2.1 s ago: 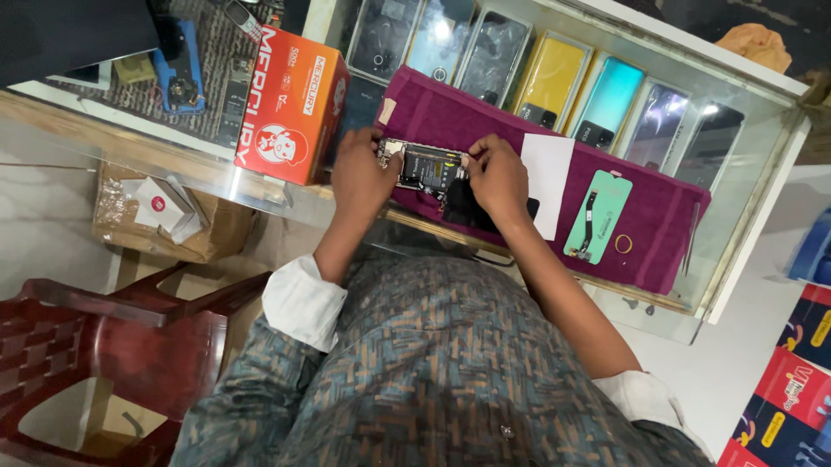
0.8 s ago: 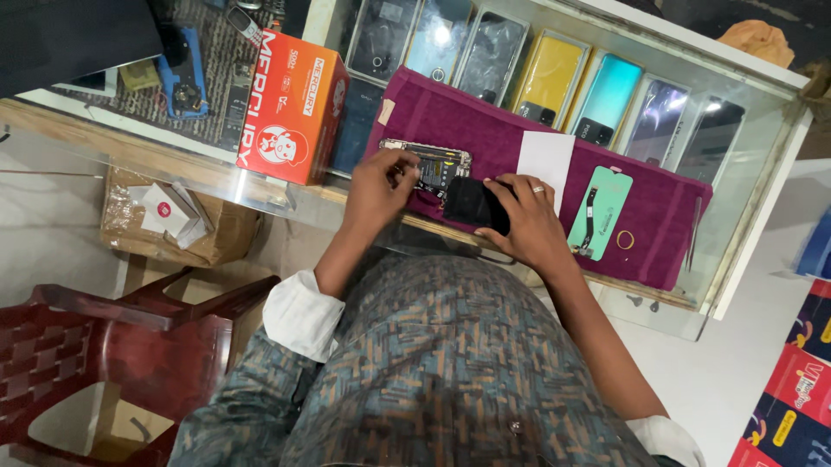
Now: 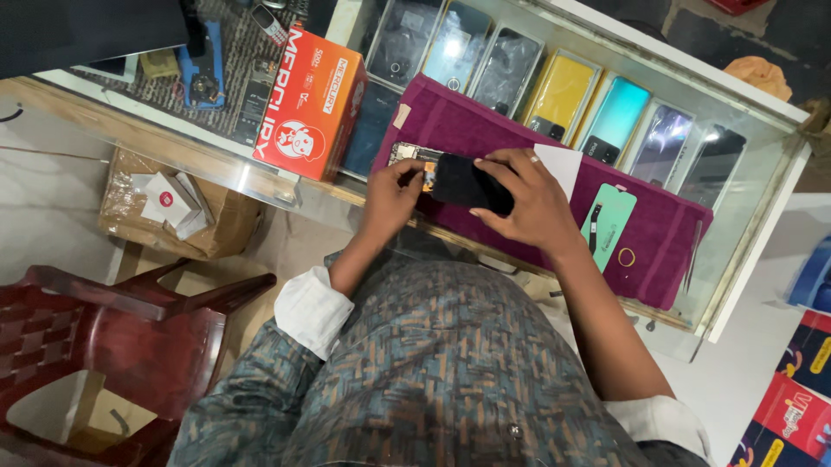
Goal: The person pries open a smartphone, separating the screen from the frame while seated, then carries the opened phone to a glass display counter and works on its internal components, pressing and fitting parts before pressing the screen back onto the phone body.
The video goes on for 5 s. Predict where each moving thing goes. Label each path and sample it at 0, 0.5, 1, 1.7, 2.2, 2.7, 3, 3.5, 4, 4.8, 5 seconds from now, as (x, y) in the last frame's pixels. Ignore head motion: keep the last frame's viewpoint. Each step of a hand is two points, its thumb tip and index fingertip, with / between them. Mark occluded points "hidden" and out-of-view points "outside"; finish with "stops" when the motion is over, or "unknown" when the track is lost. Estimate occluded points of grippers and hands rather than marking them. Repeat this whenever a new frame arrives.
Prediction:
opened phone body with exposed internals: (418, 158) (403, 158) (400, 158) (402, 164) (405, 161) (423, 144) (430, 129) (433, 161) (414, 270) (183, 302) (145, 311)
black phone screen panel: (473, 184) (437, 174) (434, 177) (433, 177) (435, 177) (455, 166) (454, 159) (446, 195) (425, 298) (215, 324) (180, 333)
left hand: (425, 170)/(430, 161) (397, 158)/(398, 143) (394, 171)/(386, 150) (411, 198)/(378, 167) (418, 194)/(388, 162) (431, 191)/(417, 169) (459, 175)/(439, 149) (468, 194)/(435, 174) (435, 271)/(399, 256) (196, 318)/(169, 304) (156, 320)/(132, 318)
right hand: (475, 213)/(481, 162) (445, 202)/(447, 154) (439, 204)/(445, 151) (442, 208)/(444, 145) (442, 211)/(440, 144) (456, 202)/(465, 126) (455, 201)/(475, 126) (470, 223)/(472, 174) (474, 290)/(442, 270) (261, 325)/(247, 311) (220, 329)/(207, 317)

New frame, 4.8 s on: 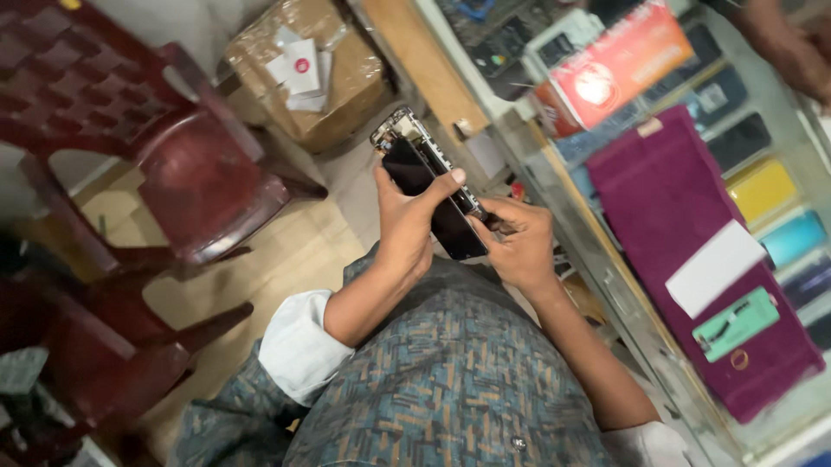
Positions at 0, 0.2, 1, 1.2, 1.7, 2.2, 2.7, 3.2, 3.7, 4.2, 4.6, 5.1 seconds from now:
opened phone body with exposed internals: (428, 158) (379, 145) (212, 59) (146, 41) (35, 26) (53, 2) outside outside outside outside outside outside
black phone screen panel: (428, 195) (381, 182) (238, 87) (176, 68) (61, 49) (77, 20) (47, 7) outside outside outside outside outside
left hand: (456, 177)/(415, 152) (404, 158)/(364, 144) (225, 45)/(193, 60) (163, 30)/(132, 41) (50, 14)/(27, 25) outside/(51, 5) outside outside outside outside outside outside
right hand: (468, 220)/(468, 201) (424, 201)/(422, 185) (296, 51)/(262, 29) outside outside outside (243, 31)/(257, 43) (216, 3)/outside outside outside outside outside

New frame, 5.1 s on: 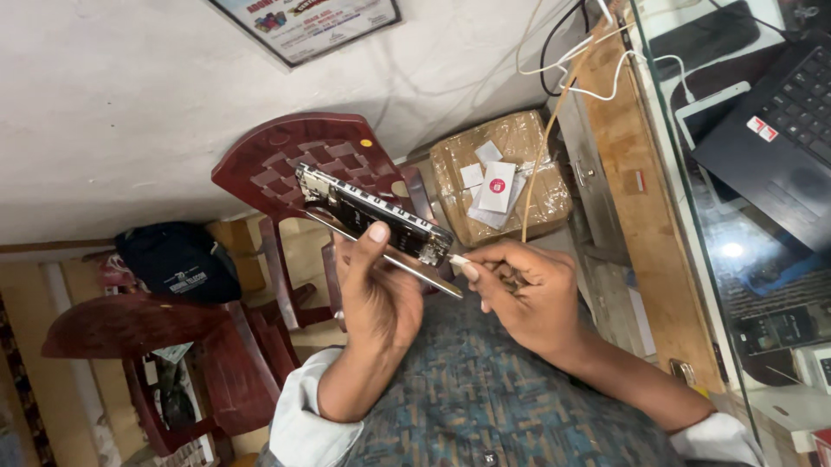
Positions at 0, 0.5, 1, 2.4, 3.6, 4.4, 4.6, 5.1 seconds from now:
opened phone body with exposed internals: (374, 215) (365, 222) (368, 225) (424, 264) (475, 315) (453, 356) stops
black phone screen panel: (387, 256) (385, 260) (390, 258) (452, 295) (482, 380) (442, 403) (439, 403) (447, 399)
tan charging cable with white plug: (540, 156) (525, 148) (520, 147) (527, 160) (542, 184) (508, 200) (508, 207) (514, 209)
left hand: (381, 230)/(362, 196) (380, 234)/(350, 207) (380, 234)/(347, 210) (303, 318)/(399, 310) (493, 329)/(490, 345) (471, 371)/(449, 370) (467, 374)/(449, 374) (472, 376)/(459, 378)
right hand: (470, 265)/(467, 258) (468, 258)/(463, 249) (438, 260)/(450, 238) (505, 283)/(502, 287) (524, 344)/(535, 335) (555, 302)/(546, 314) (581, 283)/(555, 302) (533, 367)/(526, 341)

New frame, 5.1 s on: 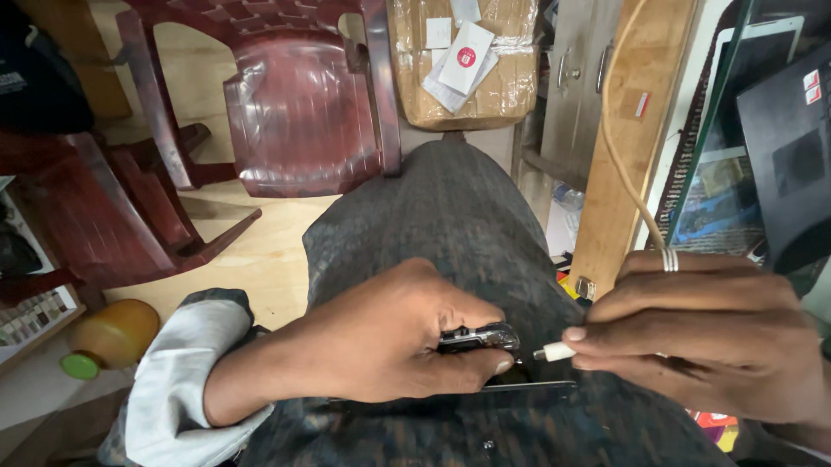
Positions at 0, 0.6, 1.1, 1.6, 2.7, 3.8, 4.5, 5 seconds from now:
opened phone body with exposed internals: (470, 339) (463, 354) (464, 359) (462, 361) (350, 375) (353, 349) (348, 353) (330, 368)
black phone screen panel: (461, 394) (453, 412) (449, 416) (442, 419) (445, 395) (468, 340) (468, 331) (455, 352)
tan charging cable with white plug: (608, 140) (589, 158) (582, 178) (569, 178) (557, 178) (559, 141) (552, 157) (563, 158)
left hand: (501, 372)/(474, 364) (494, 387)/(459, 373) (490, 392)/(464, 375) (484, 396)/(473, 379) (497, 350)/(493, 348) (483, 307)/(508, 285) (476, 306)/(502, 279) (467, 329)/(501, 298)
right hand: (575, 364)/(577, 333) (560, 392)/(561, 367) (552, 398)/(552, 370) (553, 402)/(543, 368) (548, 421)/(511, 353) (558, 377)/(519, 302) (593, 393)/(655, 301) (542, 434)/(574, 329)

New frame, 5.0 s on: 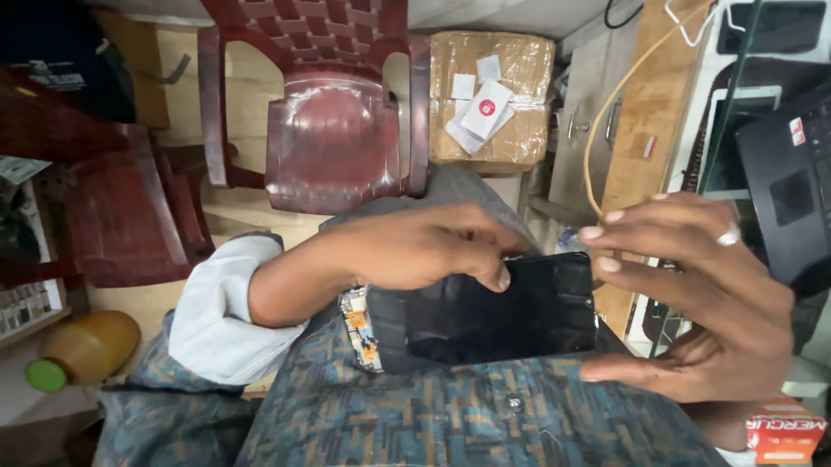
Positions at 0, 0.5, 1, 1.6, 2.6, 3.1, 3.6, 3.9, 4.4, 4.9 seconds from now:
opened phone body with exposed internals: (357, 319) (359, 326) (370, 327) (369, 332) (380, 330) stops
black phone screen panel: (483, 314) (482, 320) (491, 318) (493, 322) (501, 317) stops
tan charging cable with white plug: (596, 123) (592, 131) (581, 128) (571, 136) stops
left hand: (499, 282)/(528, 269) (503, 290)/(528, 279) (517, 279)/(513, 288) (523, 284)/(503, 296) (522, 270)/(530, 278) (516, 275)/(528, 279) (519, 268)/(527, 278) (521, 269)/(520, 280) (515, 276)/(527, 278) (517, 274)/(527, 278)
right hand: (575, 383)/(611, 260) (558, 384)/(573, 257) (551, 359)/(555, 252) (558, 361)/(557, 260) (562, 365)/(563, 258) stops

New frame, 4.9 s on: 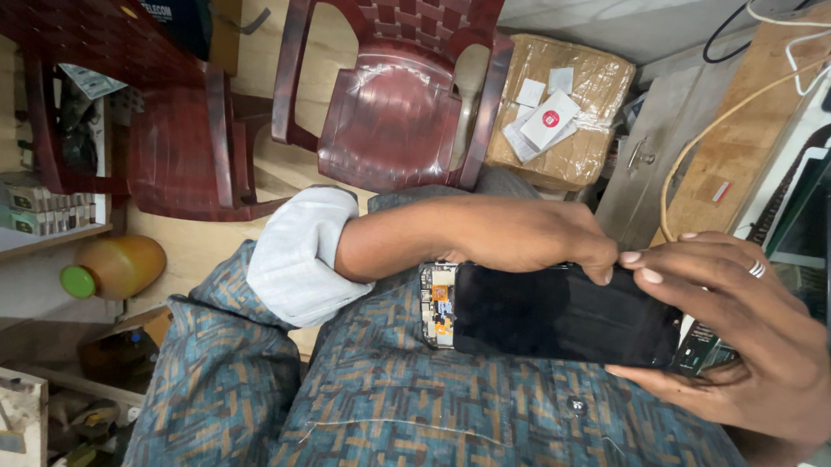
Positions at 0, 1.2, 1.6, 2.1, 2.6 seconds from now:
left hand: (591, 276)/(596, 284) (612, 267)/(601, 282) (612, 266)/(601, 282) (607, 264)/(597, 282) (594, 269)/(598, 281)

